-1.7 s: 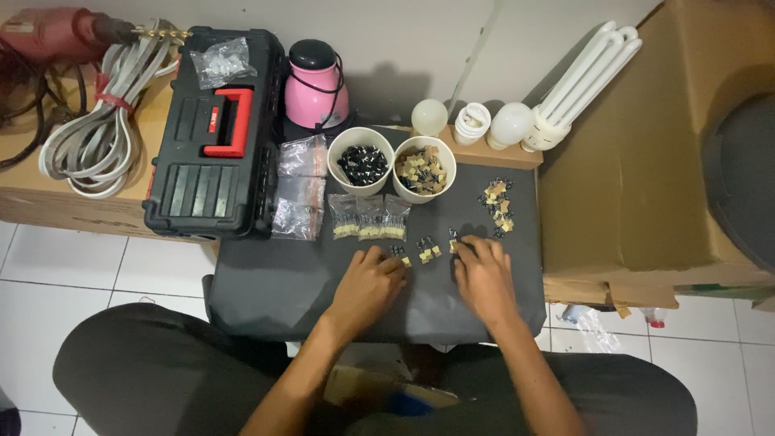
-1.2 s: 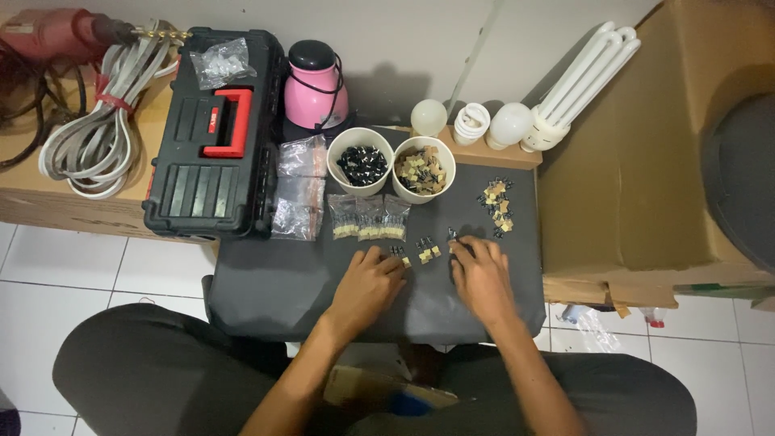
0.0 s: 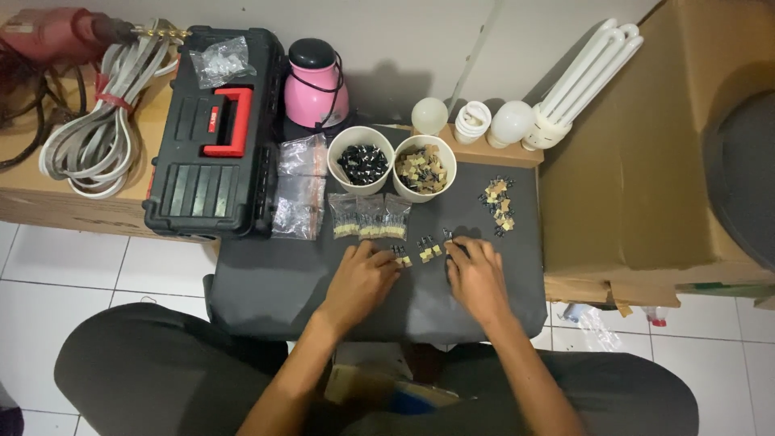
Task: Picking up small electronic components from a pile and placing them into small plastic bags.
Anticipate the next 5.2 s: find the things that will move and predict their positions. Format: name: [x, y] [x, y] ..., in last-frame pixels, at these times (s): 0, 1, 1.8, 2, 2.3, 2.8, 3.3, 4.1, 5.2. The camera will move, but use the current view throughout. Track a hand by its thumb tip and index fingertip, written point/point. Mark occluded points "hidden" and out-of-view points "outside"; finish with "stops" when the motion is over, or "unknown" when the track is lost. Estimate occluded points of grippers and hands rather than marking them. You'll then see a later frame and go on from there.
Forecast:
small electronic component with brown tape: hidden hidden hidden hidden hidden hidden hidden [510, 235] [470, 224]
right hand: [451, 263]/[446, 247] [441, 263]/[438, 250] [446, 262]/[442, 249] [451, 259]/[449, 246] [447, 259]/[447, 241] [452, 258]/[455, 244] [504, 240]/[513, 230] [513, 243]/[511, 235] [478, 243]/[477, 235]

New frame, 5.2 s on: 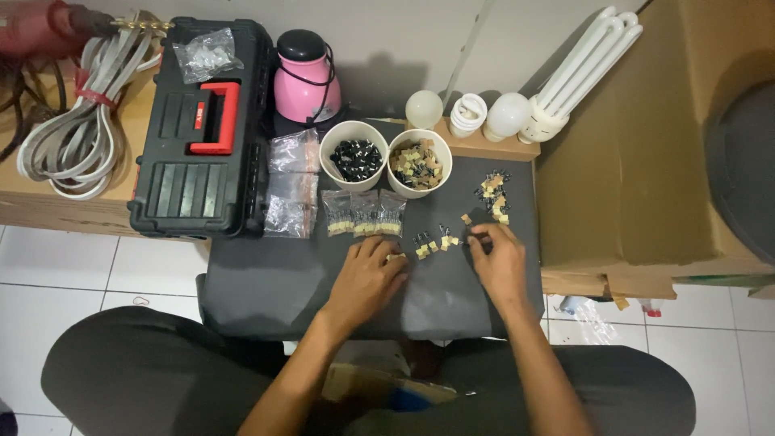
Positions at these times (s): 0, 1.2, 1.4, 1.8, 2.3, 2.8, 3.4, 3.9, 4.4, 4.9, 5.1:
small electronic component with brown tape: [466, 220] [468, 224] [467, 222] [461, 229] [461, 242] [459, 232] hidden hidden [442, 252] stops
left hand: [402, 277]/[402, 265] [404, 278]/[403, 265] [401, 278]/[403, 264] [402, 278]/[403, 265] [402, 278]/[404, 264] [395, 279]/[398, 254] [398, 279]/[399, 256] [369, 253]/[366, 238] [318, 224]/[313, 219] [299, 222]/[299, 216] [297, 223]/[299, 216]
right hand: [475, 239]/[473, 231] [460, 231]/[464, 220] [460, 228]/[464, 216] [453, 230]/[453, 224] [471, 244]/[466, 237] [464, 228]/[455, 223] [423, 251]/[429, 219] [425, 249]/[430, 226] [347, 255]/[344, 243] [303, 232]/[308, 230] [298, 226]/[303, 226]

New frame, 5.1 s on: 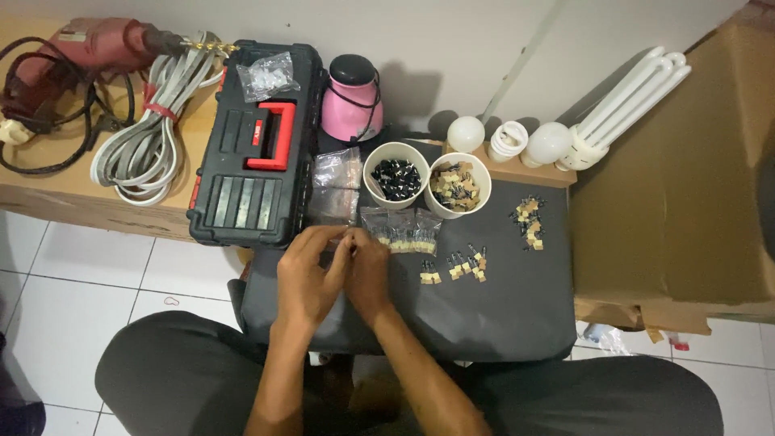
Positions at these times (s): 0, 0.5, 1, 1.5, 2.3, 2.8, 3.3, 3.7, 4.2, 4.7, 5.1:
small clear plastic bag: [335, 240] [348, 240] [388, 252] [425, 268] [433, 274] [429, 277] [431, 274] [426, 269] stops
left hand: [347, 238]/[350, 232] [351, 245]/[351, 236] [394, 251]/[389, 247] [425, 265]/[425, 259] [442, 277]/[437, 276] [436, 278]/[432, 276] [438, 279]/[430, 281] [426, 280]/[420, 267] [435, 286]/[433, 256] [437, 288]/[441, 273] [436, 291]/[431, 260]
right hand: [339, 240]/[343, 239] [350, 247]/[353, 235] [390, 255]/[385, 248] [432, 278]/[432, 269] [443, 279]/[437, 279] [436, 283]/[430, 282] [442, 276]/[437, 269] [440, 270]/[433, 264] [437, 264]/[438, 260] [418, 288]/[418, 302] [435, 277]/[428, 276]

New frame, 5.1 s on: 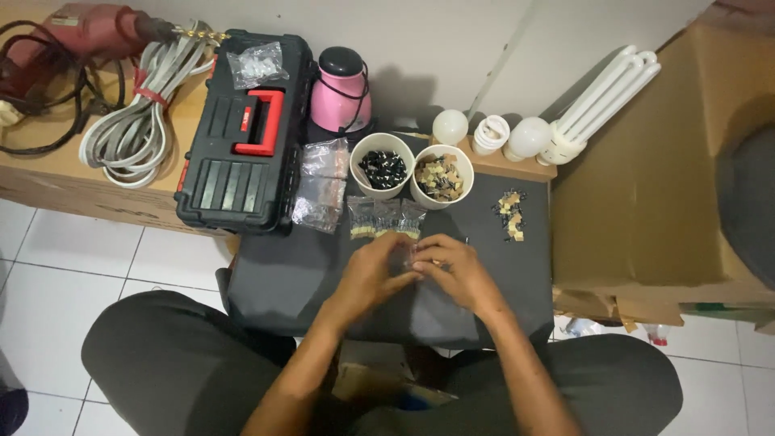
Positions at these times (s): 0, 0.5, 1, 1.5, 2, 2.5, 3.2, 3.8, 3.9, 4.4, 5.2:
small electronic component with beige tape: hidden [419, 264] [419, 259] [419, 255] [436, 240] [416, 249] [409, 254] hidden hidden hidden hidden
small electronic component with beige tape: hidden [411, 266] [411, 266] [411, 266] [411, 266] [411, 266] [411, 266] [411, 266] [411, 266] [415, 267] [438, 243]
left hand: [418, 276]/[413, 246] [397, 242]/[399, 237] [398, 243]/[400, 237] [401, 245]/[403, 240] [400, 245]/[402, 241] [402, 245]/[405, 242] [404, 242]/[405, 239] [403, 250]/[400, 250] [400, 247]/[395, 250] [405, 246]/[402, 244] [424, 259]/[422, 259]
right hand: [417, 263]/[410, 263] [427, 246]/[424, 228] [421, 260]/[414, 258] [418, 262]/[416, 257] [441, 245]/[442, 225] [424, 249]/[421, 237] [417, 255]/[416, 245] [421, 248]/[422, 241] [418, 265]/[416, 257] [411, 275]/[411, 263] [439, 244]/[441, 231]

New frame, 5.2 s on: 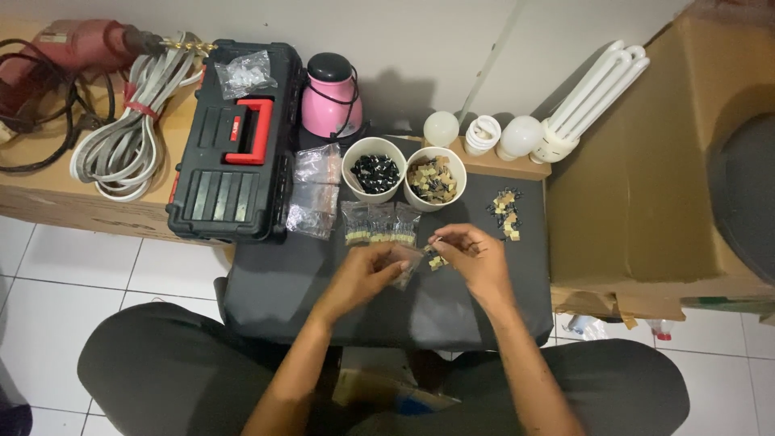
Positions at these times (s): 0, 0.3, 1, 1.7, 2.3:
small electronic component with beige tape: [430, 246] [428, 244] [411, 254] [403, 258] hidden
right hand: [432, 246]/[434, 233] [430, 243]/[435, 232] [415, 255]/[415, 248] [407, 260]/[404, 259] [412, 256]/[405, 259]

